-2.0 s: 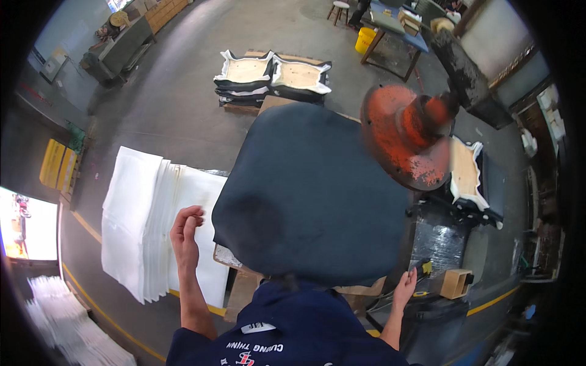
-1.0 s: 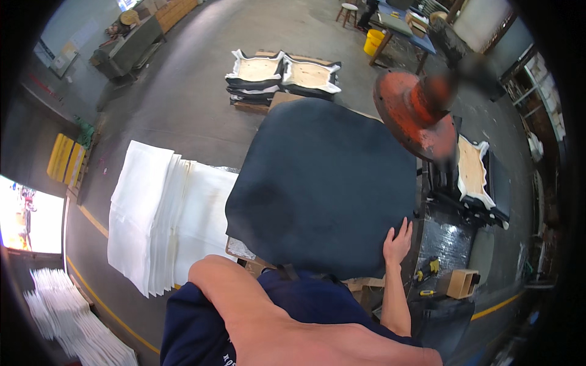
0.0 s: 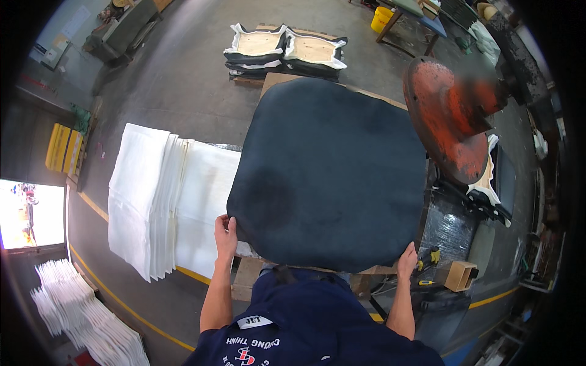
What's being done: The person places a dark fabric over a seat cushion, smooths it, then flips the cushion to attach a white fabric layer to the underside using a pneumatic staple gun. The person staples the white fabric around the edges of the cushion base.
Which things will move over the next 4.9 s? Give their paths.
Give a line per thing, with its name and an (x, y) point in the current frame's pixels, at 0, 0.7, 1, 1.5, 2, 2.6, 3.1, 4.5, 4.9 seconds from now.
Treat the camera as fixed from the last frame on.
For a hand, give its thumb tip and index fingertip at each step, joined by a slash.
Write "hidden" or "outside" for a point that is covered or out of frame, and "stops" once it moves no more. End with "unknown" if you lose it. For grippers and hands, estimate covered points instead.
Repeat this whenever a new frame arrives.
dark fabric seat cover: (330, 176) (335, 37) (335, 39) (337, 169) (345, 175) (336, 179) (340, 180) stops
left hand: (234, 218)/(231, 221) outside (224, 9)/(237, 11) (223, 167)/(222, 178) (238, 188)/(246, 178) unknown
right hand: (411, 243)/(410, 243) (491, 75)/(480, 75) (472, 104)/(461, 104) (421, 220)/(412, 222) (413, 236)/(417, 233) (405, 225)/(416, 220) (418, 216)/(419, 215) (429, 185)/(438, 179) (415, 175)/(425, 165)

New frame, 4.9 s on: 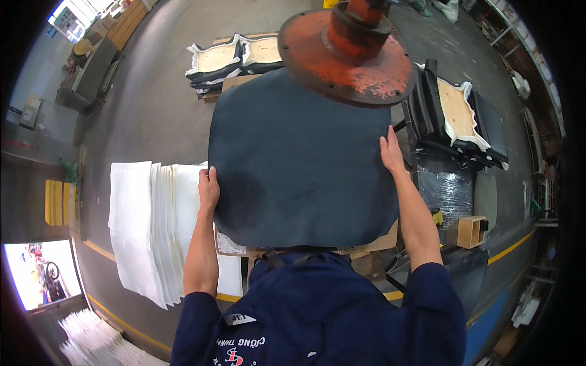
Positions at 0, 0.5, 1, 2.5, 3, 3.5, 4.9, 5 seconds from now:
left hand: (211, 167)/(212, 171) (207, 173)/(210, 180) (212, 173)/(215, 178) (208, 172)/(216, 177) (205, 194)/(208, 199) (205, 193)/(211, 200) (289, 246)/(293, 215) (290, 246)/(293, 215)
right hand: (382, 137)/(390, 124) (389, 147)/(389, 143) (393, 149)/(387, 148) (392, 150)/(387, 147) (398, 188)/(399, 182) (398, 187)/(393, 185) (333, 243)/(339, 215) unknown

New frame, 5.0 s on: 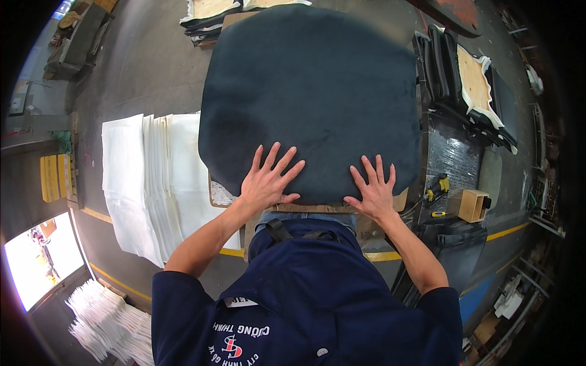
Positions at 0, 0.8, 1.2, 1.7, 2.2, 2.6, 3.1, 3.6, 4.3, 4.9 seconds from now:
left hand: (296, 199)/(303, 163) (282, 178)/(279, 143) (220, 115)/(198, 103) (214, 117)/(206, 108) (213, 121)/(197, 106) (263, 172)/(259, 141) (264, 175)/(265, 147) (275, 182)/(273, 149) (285, 199)/(291, 157) (227, 137)/(205, 120)

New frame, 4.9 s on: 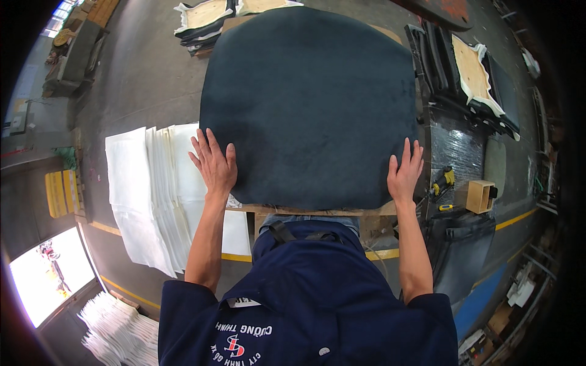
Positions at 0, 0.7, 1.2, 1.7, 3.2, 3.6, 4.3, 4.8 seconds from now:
left hand: (230, 145)/(207, 130) (229, 144)/(208, 130) (229, 145)/(209, 131) (230, 146)/(209, 131) (254, 163)/(238, 137) (242, 152)/(223, 131) (244, 154)/(227, 133) unknown

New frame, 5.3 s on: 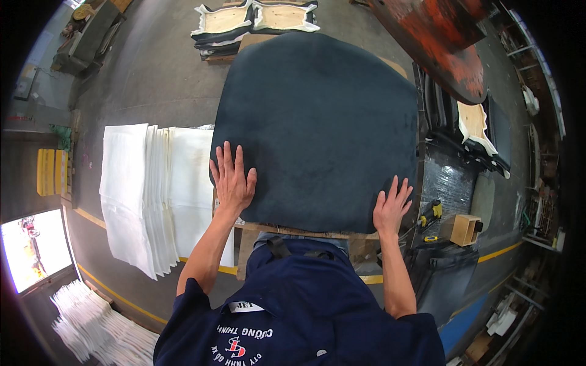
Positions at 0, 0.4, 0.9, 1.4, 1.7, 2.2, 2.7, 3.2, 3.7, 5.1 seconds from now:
dark fabric seat cover: (315, 135) (314, 135) (291, 141) stops
plywood seat with white padding: (190, 153) (190, 153) (190, 153) (190, 153) (190, 153) (225, 162) (219, 173) (166, 188) (176, 294) (286, 111)
left hand: (252, 170)/(238, 147) (248, 171)/(235, 146) (217, 251)/(200, 240) (243, 300)/(235, 297) (248, 292)/(244, 289) (236, 284)/(230, 283) (234, 284)/(229, 282) (184, 326)/(183, 323) (164, 304)/(165, 292) (103, 120)/(149, 94)
right hand: (383, 193)/(397, 178) (386, 195)/(402, 179) (296, 239)/(281, 224) (249, 273)/(246, 272) (251, 228)/(253, 228) (240, 180)/(240, 181) (218, 177)/(218, 178) (168, 207)/(171, 202) (152, 250)/(134, 255) (420, 133)/(403, 111)

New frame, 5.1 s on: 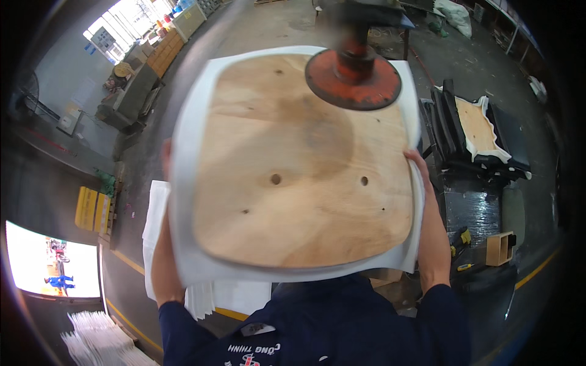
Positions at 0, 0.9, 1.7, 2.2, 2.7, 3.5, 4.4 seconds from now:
plywood seat with white padding: (300, 163) (335, 174) stops
left hand: (166, 156)/(196, 145) (262, 147)/(270, 142) (267, 154)/(266, 146) (270, 158)/(266, 148) (250, 186)/(246, 178) (254, 223)/(258, 221) (253, 240)/(249, 235)
right hand: (402, 153)/(389, 141) (421, 164)/(425, 155) (420, 171)/(423, 162) (418, 169)/(420, 161) (437, 194)/(437, 191) (429, 213)/(422, 213) (433, 221)/(431, 213)

